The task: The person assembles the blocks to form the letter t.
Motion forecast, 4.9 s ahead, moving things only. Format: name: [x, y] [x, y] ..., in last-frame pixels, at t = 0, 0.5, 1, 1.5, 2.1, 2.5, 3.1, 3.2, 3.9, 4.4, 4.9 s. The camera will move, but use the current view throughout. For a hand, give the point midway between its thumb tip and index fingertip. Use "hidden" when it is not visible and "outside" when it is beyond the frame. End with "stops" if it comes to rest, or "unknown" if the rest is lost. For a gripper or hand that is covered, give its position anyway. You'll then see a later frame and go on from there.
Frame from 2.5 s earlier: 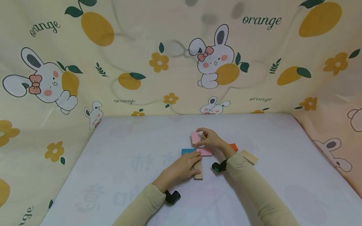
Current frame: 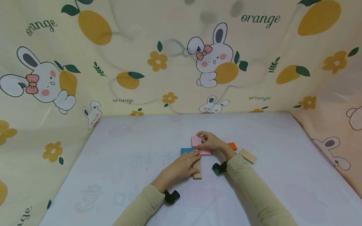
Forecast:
right hand: [201, 142] [202, 142] [201, 142] [202, 141] [203, 136] [209, 135] [219, 136] [219, 136] [226, 140] [230, 142] [236, 145]

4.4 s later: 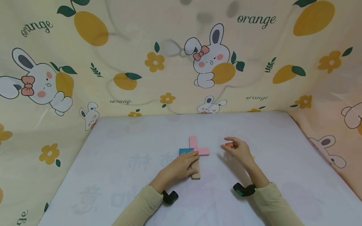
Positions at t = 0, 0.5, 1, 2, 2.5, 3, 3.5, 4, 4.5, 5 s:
orange square block: [229, 145] [229, 145] [230, 147] [230, 146] [230, 145] [229, 147] [228, 149] [225, 152] [221, 154] [217, 158]
right hand: [228, 142] [234, 145] [236, 146] [236, 147] [235, 146] [234, 148] [233, 150] [229, 153] [226, 154] [222, 158]

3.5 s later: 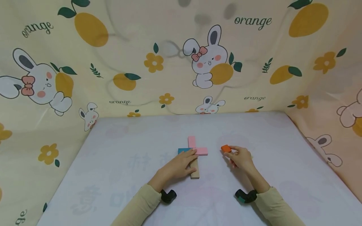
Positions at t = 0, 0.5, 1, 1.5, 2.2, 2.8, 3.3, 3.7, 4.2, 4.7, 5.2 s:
orange square block: [226, 149] [223, 151] [219, 153] [215, 157] [212, 161] [210, 166] [209, 168] [208, 171] [205, 176] [203, 181] [203, 184]
right hand: [231, 150] [228, 152] [224, 154] [220, 158] [218, 162] [215, 167] [214, 169] [213, 172] [211, 177] [209, 182] [208, 185]

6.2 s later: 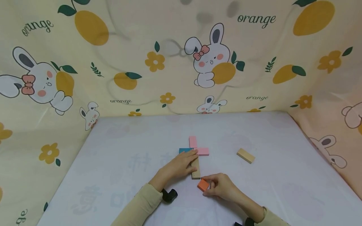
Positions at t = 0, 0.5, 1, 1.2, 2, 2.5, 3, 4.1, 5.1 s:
right hand: [207, 186] [206, 186] [206, 185] [206, 185] [207, 186] [212, 182] [218, 177] [236, 162] [250, 154]

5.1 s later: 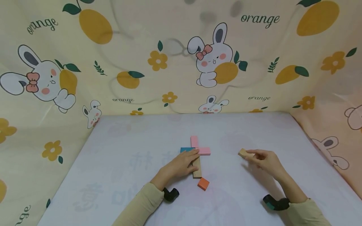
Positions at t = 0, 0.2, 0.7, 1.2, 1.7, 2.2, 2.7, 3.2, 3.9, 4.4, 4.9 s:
plain wooden rectangular block: [246, 154] [246, 154] [246, 154] [247, 155] [247, 155] [247, 155] [245, 155] [241, 156] [234, 161] [230, 163] [227, 169]
right hand: [252, 154] [253, 154] [255, 154] [254, 156] [253, 157] [253, 156] [252, 155] [246, 157] [240, 162] [235, 165] [231, 169]

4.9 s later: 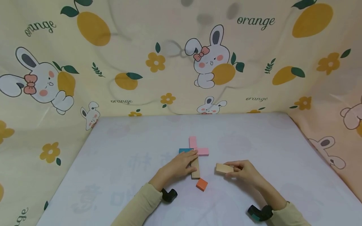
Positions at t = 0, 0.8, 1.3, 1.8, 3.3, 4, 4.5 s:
plain wooden rectangular block: [225, 169] [220, 173] [219, 175] [218, 178] [217, 184] stops
right hand: [229, 169] [225, 173] [223, 176] [223, 178] [222, 185] stops

